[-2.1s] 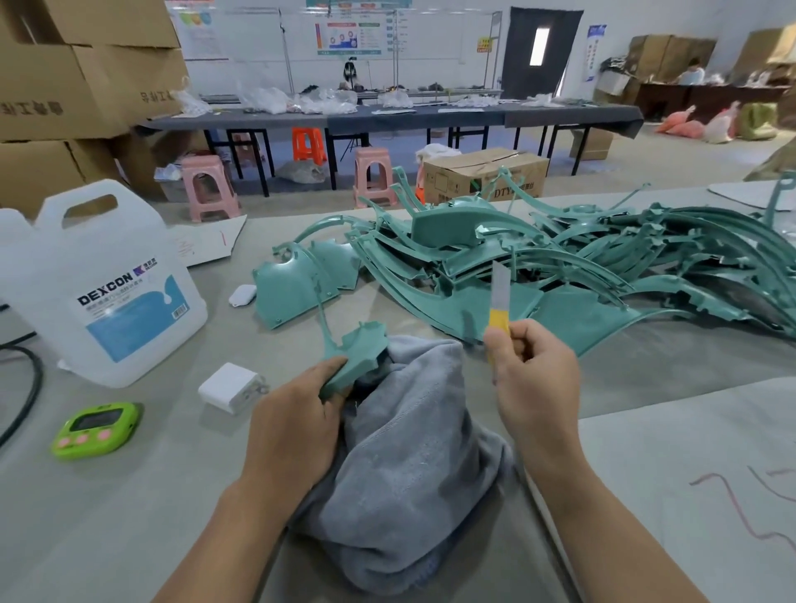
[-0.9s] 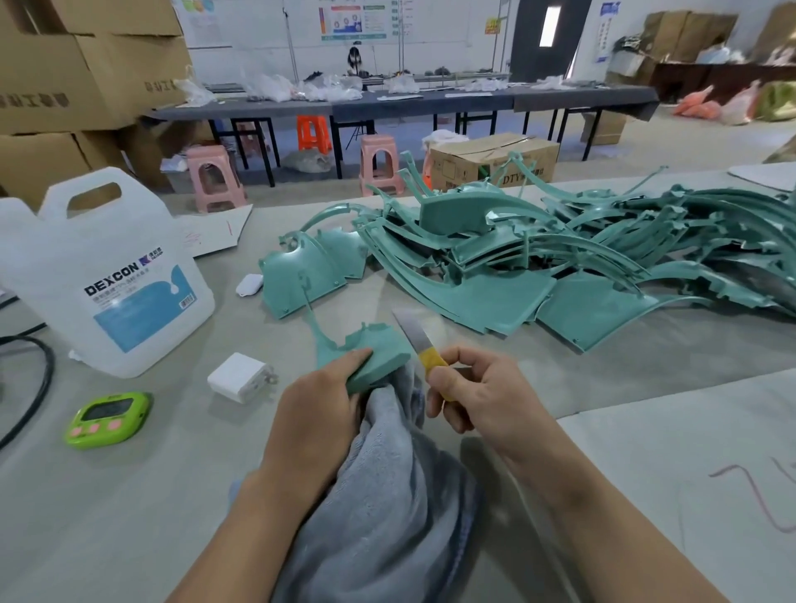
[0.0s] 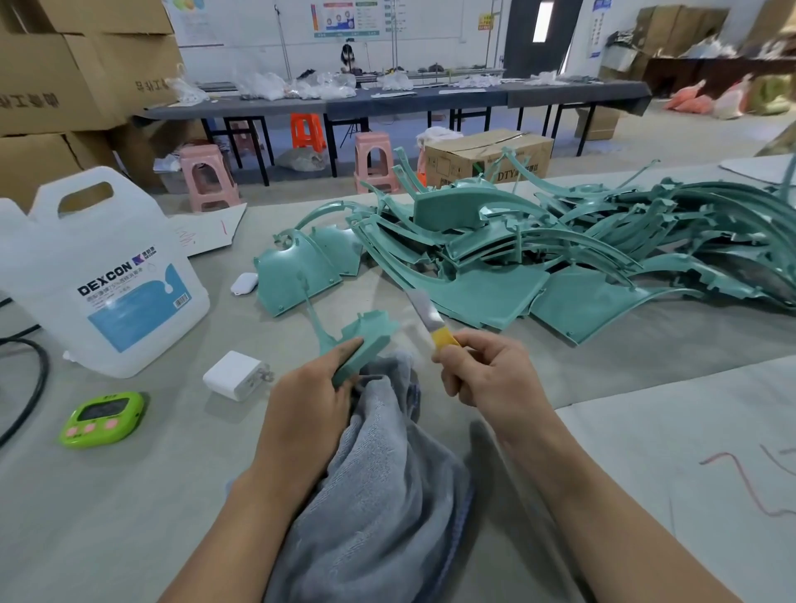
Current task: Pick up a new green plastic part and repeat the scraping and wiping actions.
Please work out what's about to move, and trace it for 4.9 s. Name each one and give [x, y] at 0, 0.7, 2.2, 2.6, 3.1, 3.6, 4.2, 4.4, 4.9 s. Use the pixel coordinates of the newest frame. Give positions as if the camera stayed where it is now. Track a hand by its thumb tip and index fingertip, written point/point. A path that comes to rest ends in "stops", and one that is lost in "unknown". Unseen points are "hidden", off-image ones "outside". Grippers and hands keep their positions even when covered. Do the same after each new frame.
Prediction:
green plastic part with long thin arm: [358, 342] [339, 332] [280, 323] [235, 332] [349, 327] [417, 328] [420, 296] [422, 312] [420, 317]
yellow-handled knife: [440, 333] [444, 325] [442, 320] [445, 327] [500, 302] [557, 295] [520, 282] [492, 295] [458, 326]
left hand: [347, 374]/[363, 329] [333, 359]/[348, 351] [269, 345]/[269, 316] [199, 352]/[171, 362] [326, 376]/[331, 350] [388, 343]/[338, 243] [402, 315]/[388, 308] [400, 335]/[396, 325] [398, 338]/[399, 328]
right hand: [436, 347]/[433, 363] [446, 336]/[450, 364] [442, 333]/[436, 356] [445, 342]/[442, 366] [490, 309]/[483, 327] [548, 281]/[550, 290] [511, 302]/[502, 322] [487, 313]/[478, 338] [461, 334]/[469, 359]

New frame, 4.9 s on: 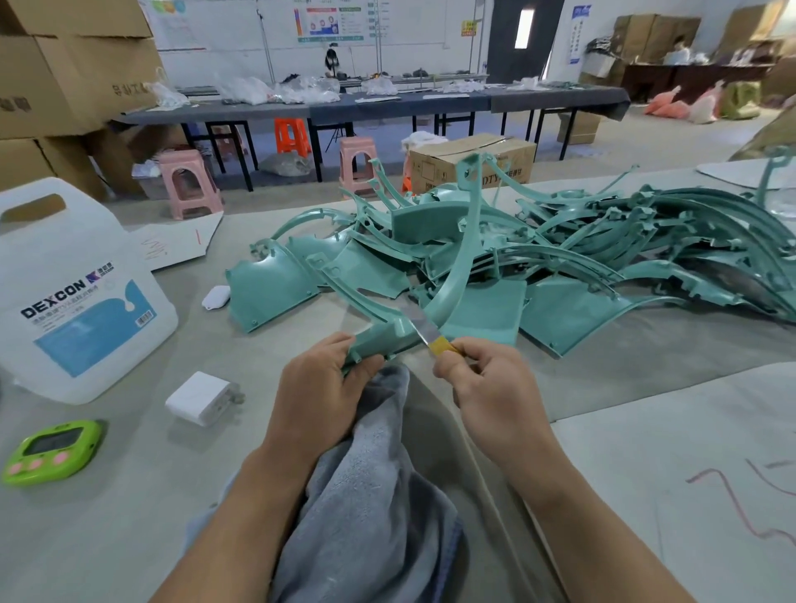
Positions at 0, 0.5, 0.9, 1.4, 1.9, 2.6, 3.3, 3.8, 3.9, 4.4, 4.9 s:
green plastic part with long thin arm: [398, 333] [405, 340] [401, 340] [399, 336] [411, 343] [423, 349] [426, 354] [421, 351] [420, 351] [372, 307] [390, 313]
yellow-handled knife: [437, 343] [431, 343] [449, 343] [454, 333] [462, 334] [511, 309] [475, 347] [450, 358] [438, 361] [489, 317] [488, 313]
left hand: [376, 356]/[377, 345] [373, 358]/[379, 353] [358, 364]/[380, 347] [363, 361]/[371, 355] [367, 368]/[379, 358] [373, 368]/[388, 368] [377, 371]/[391, 370] [378, 368]/[392, 366] [373, 371]/[385, 367] [362, 325]/[364, 310] [387, 344]/[376, 342]
right hand: [441, 352]/[449, 377] [435, 350]/[433, 371] [451, 349]/[451, 363] [462, 343]/[476, 375] [471, 338]/[476, 362] [520, 316]/[520, 340] [483, 350]/[493, 373] [451, 367]/[454, 380] [439, 373]/[442, 387] [471, 333]/[467, 333] [470, 324]/[454, 317]

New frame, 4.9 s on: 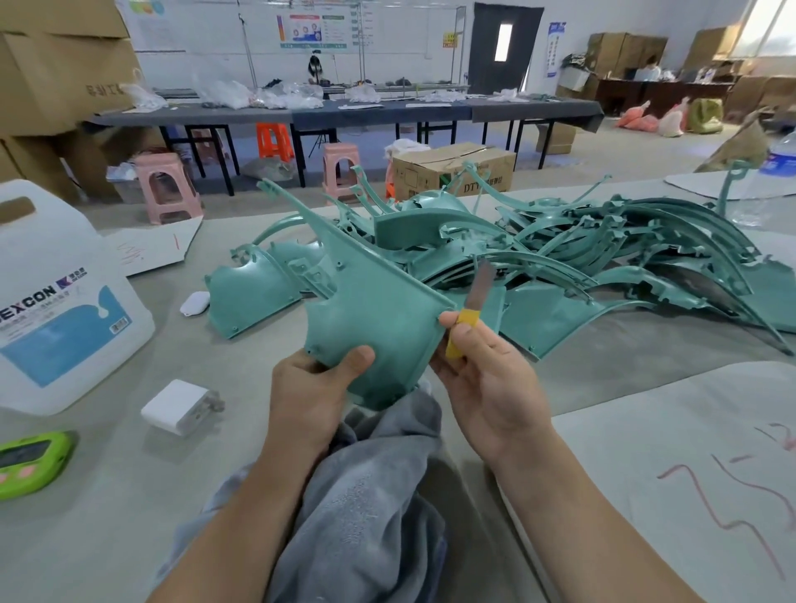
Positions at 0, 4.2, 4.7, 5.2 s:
yellow-handled knife: [469, 316] [319, 391] [320, 397] [358, 375]
right hand: [451, 327]/[437, 320] [318, 404]/[337, 427] [321, 412]/[340, 436] [359, 390]/[373, 422]

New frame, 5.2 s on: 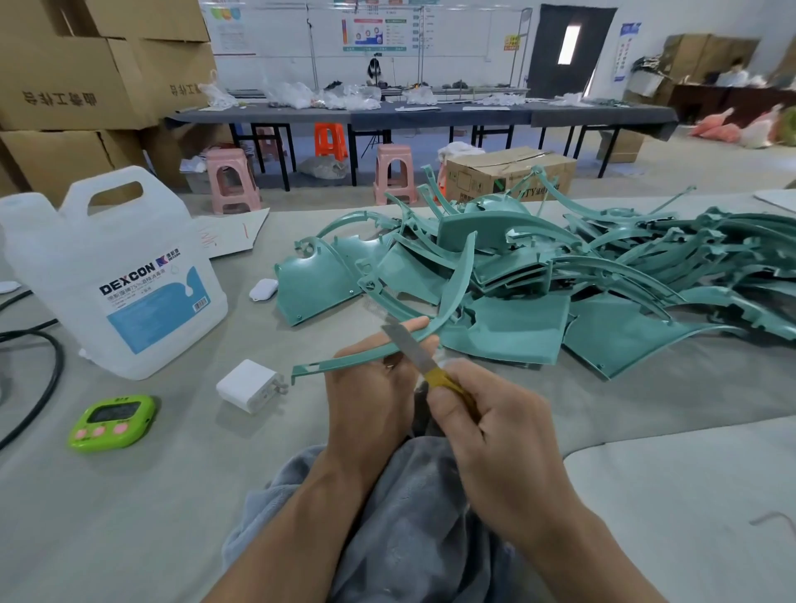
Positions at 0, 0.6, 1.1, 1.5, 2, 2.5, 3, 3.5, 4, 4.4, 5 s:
green plastic part with long thin arm: [435, 323] [434, 322] [435, 320] [436, 318] [435, 302] [442, 303] [443, 305] [451, 310] [450, 314] [450, 311] [418, 267]
yellow-handled knife: [433, 373] [480, 347] [494, 334] [507, 318] [504, 292] [508, 256] [492, 241] [477, 257] [486, 283] [525, 274] [578, 428]
left hand: [429, 336]/[439, 319] [426, 336]/[424, 322] [426, 332]/[421, 317] [417, 336]/[416, 318] [391, 323]/[390, 315] [391, 330]/[389, 316] [389, 332]/[385, 320] [392, 334]/[392, 321] [390, 336]/[392, 324] [391, 335]/[390, 323] [325, 277]/[328, 271]
right hand: [432, 389]/[447, 422] [481, 359]/[491, 392] [486, 343]/[501, 376] [496, 333]/[510, 360] [501, 310]/[532, 329] [508, 272]/[523, 290] [489, 256]/[497, 280] [476, 277]/[486, 297] [487, 296]/[511, 320] [518, 289]/[538, 320] [515, 399]/[540, 387]

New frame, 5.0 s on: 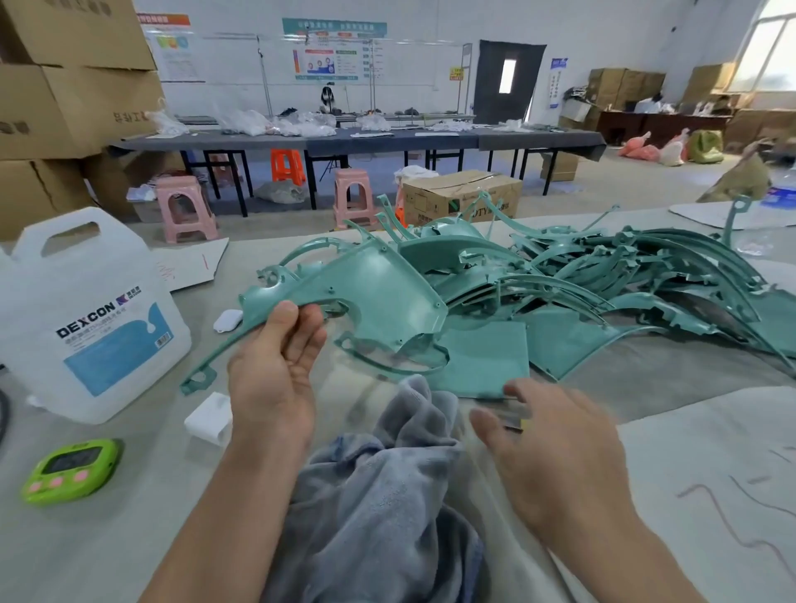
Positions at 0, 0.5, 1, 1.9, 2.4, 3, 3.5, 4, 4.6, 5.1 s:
green plastic part with long thin arm: [379, 292] [354, 331] [359, 339] [337, 331] [368, 370] [371, 362] [356, 389] [364, 367] [357, 358] [310, 364]
yellow-handled knife: [522, 425] [536, 428] [551, 431] stops
gray-blue cloth: [379, 504] [424, 440] [395, 453] [402, 437] [397, 505] [383, 481] [380, 477] [378, 481] [401, 456] [433, 451]
left hand: [292, 306]/[295, 301] [303, 325]/[305, 328] [369, 343]/[381, 350] [293, 326]/[294, 313] [302, 310]/[351, 324] [344, 317]/[408, 354] [356, 328]/[401, 354] [370, 410]/[395, 378] [332, 395]/[348, 378] [287, 384]/[306, 360]
right hand: [473, 407]/[495, 394] [467, 404]/[469, 323] [375, 380]/[378, 322] [460, 372]/[437, 329] [430, 414]/[394, 370] [420, 384]/[400, 336] [377, 383]/[373, 345] [429, 363]/[416, 338] [455, 355]/[435, 348] [499, 355]/[478, 352]

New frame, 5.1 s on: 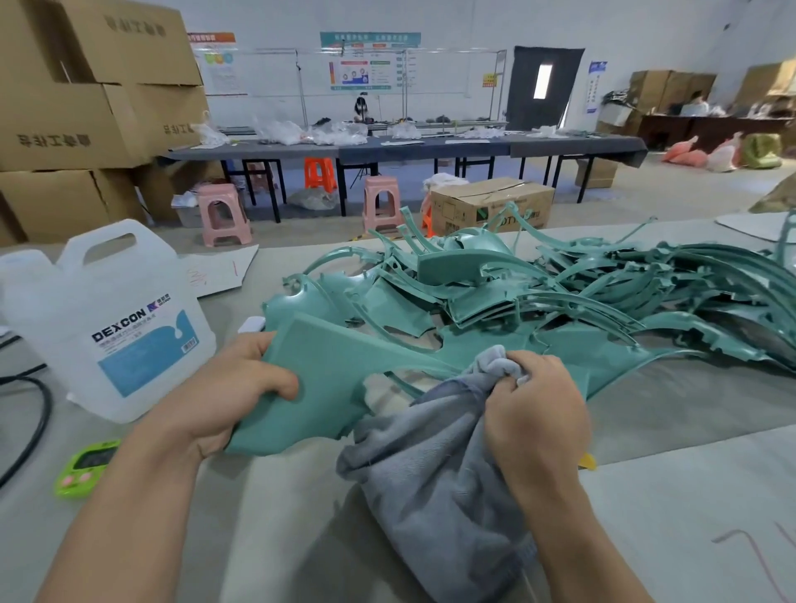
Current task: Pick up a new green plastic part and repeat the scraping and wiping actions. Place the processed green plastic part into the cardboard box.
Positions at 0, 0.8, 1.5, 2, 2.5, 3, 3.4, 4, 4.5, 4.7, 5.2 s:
green plastic part with long thin arm: [317, 379] [433, 376] outside hidden hidden hidden hidden hidden hidden hidden hidden
gray-blue cloth: [442, 472] [457, 520] [489, 520] [489, 520] [489, 520] [489, 520] [479, 510] [356, 446] [354, 449] [365, 449] [292, 432]
green plastic part with long thin arm: [529, 402] [529, 402] [529, 402] [529, 402] [529, 402] [529, 402] [529, 402] [533, 393] [471, 366] [457, 357] [411, 458]
left hand: [298, 396]/[317, 372] [403, 348]/[420, 350] outside unknown
right hand: [516, 375]/[494, 370] [453, 360]/[450, 329] outside unknown

